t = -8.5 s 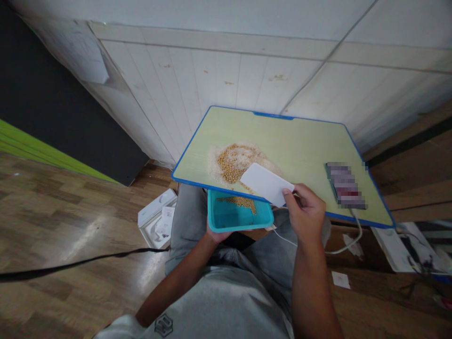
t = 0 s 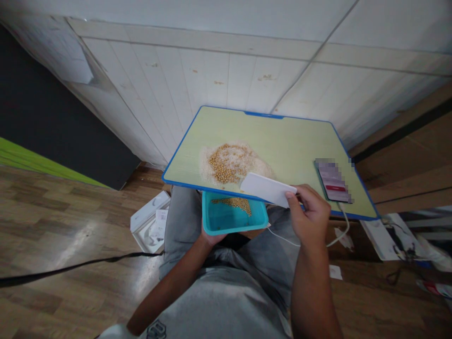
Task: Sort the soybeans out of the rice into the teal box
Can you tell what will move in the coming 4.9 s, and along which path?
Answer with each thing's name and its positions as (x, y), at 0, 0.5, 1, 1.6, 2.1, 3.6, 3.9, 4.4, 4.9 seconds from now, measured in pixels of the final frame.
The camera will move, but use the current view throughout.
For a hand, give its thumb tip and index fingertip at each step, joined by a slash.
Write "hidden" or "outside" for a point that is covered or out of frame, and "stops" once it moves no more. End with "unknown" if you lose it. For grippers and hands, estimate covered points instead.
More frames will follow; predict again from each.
white card: (268, 189) (251, 187) (249, 187) (256, 186) (255, 186) (265, 172) (262, 172) (257, 175) (249, 172)
right hand: (285, 189)/(281, 196) (268, 188)/(263, 194) (266, 187)/(261, 194) (272, 190)/(269, 199) (269, 190)/(266, 198) (278, 174)/(275, 179) (275, 174)/(272, 180) (272, 175)/(268, 180) (264, 171)/(260, 177)

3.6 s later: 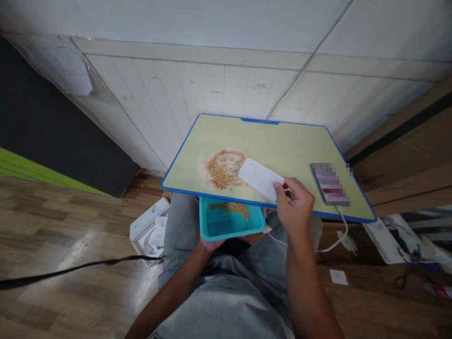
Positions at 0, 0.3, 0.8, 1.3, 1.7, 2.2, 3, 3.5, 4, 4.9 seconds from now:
white card: (261, 178) (258, 179) (253, 182) (245, 178) (242, 182) (252, 186) (244, 188) (243, 188) (243, 190) (251, 192)
left hand: (209, 208)/(225, 203) (209, 211)/(225, 204) (209, 208)/(226, 202) (207, 204)/(229, 200) (208, 204)/(226, 202) (207, 205)/(226, 201) stops
right hand: (273, 180)/(271, 185) (270, 181)/(268, 186) (267, 181)/(264, 186) (260, 177)/(256, 183) (258, 180)/(254, 185) (266, 187)/(262, 192) (257, 188)/(255, 193) (257, 187)/(256, 193) (257, 188)/(255, 194) (265, 190)/(264, 199)

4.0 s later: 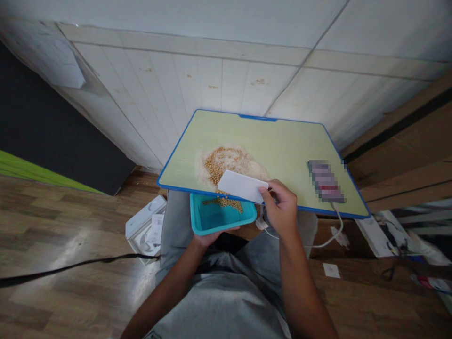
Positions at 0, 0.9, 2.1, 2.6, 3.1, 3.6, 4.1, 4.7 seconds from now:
white card: (242, 186) (250, 189) (242, 186) (242, 185) (237, 188) (234, 186) (230, 185) (230, 186)
right hand: (256, 184)/(254, 191) (264, 187)/(263, 196) (257, 186)/(255, 194) (257, 184)/(255, 192) (253, 187)/(250, 193) (249, 187)/(245, 193) (244, 183)/(241, 193) (244, 186)/(242, 195)

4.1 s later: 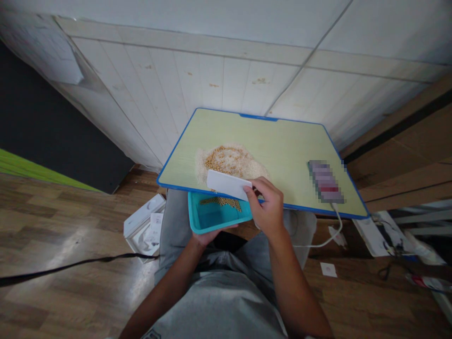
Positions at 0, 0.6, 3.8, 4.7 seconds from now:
white card: (229, 185) (229, 186) (269, 185) (265, 186)
right hand: (243, 183)/(240, 192) (243, 185)/(241, 195) (283, 188)/(279, 192) (280, 189)/(274, 192)

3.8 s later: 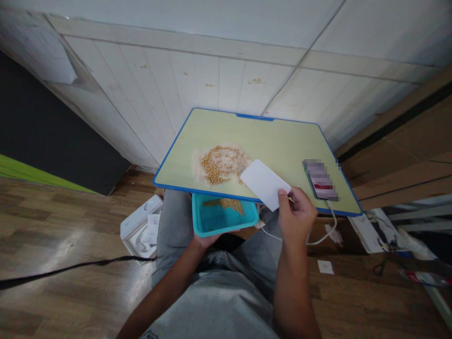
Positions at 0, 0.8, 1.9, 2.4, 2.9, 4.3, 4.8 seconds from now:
white card: (265, 184) (260, 185) (259, 185) (256, 187) (250, 191) (264, 186) (260, 184)
right hand: (278, 187)/(274, 190) (275, 187)/(270, 191) (274, 187)/(269, 190) (271, 189)/(266, 193) (266, 190)/(263, 196) (277, 189)/(274, 193) (274, 189)/(270, 191)

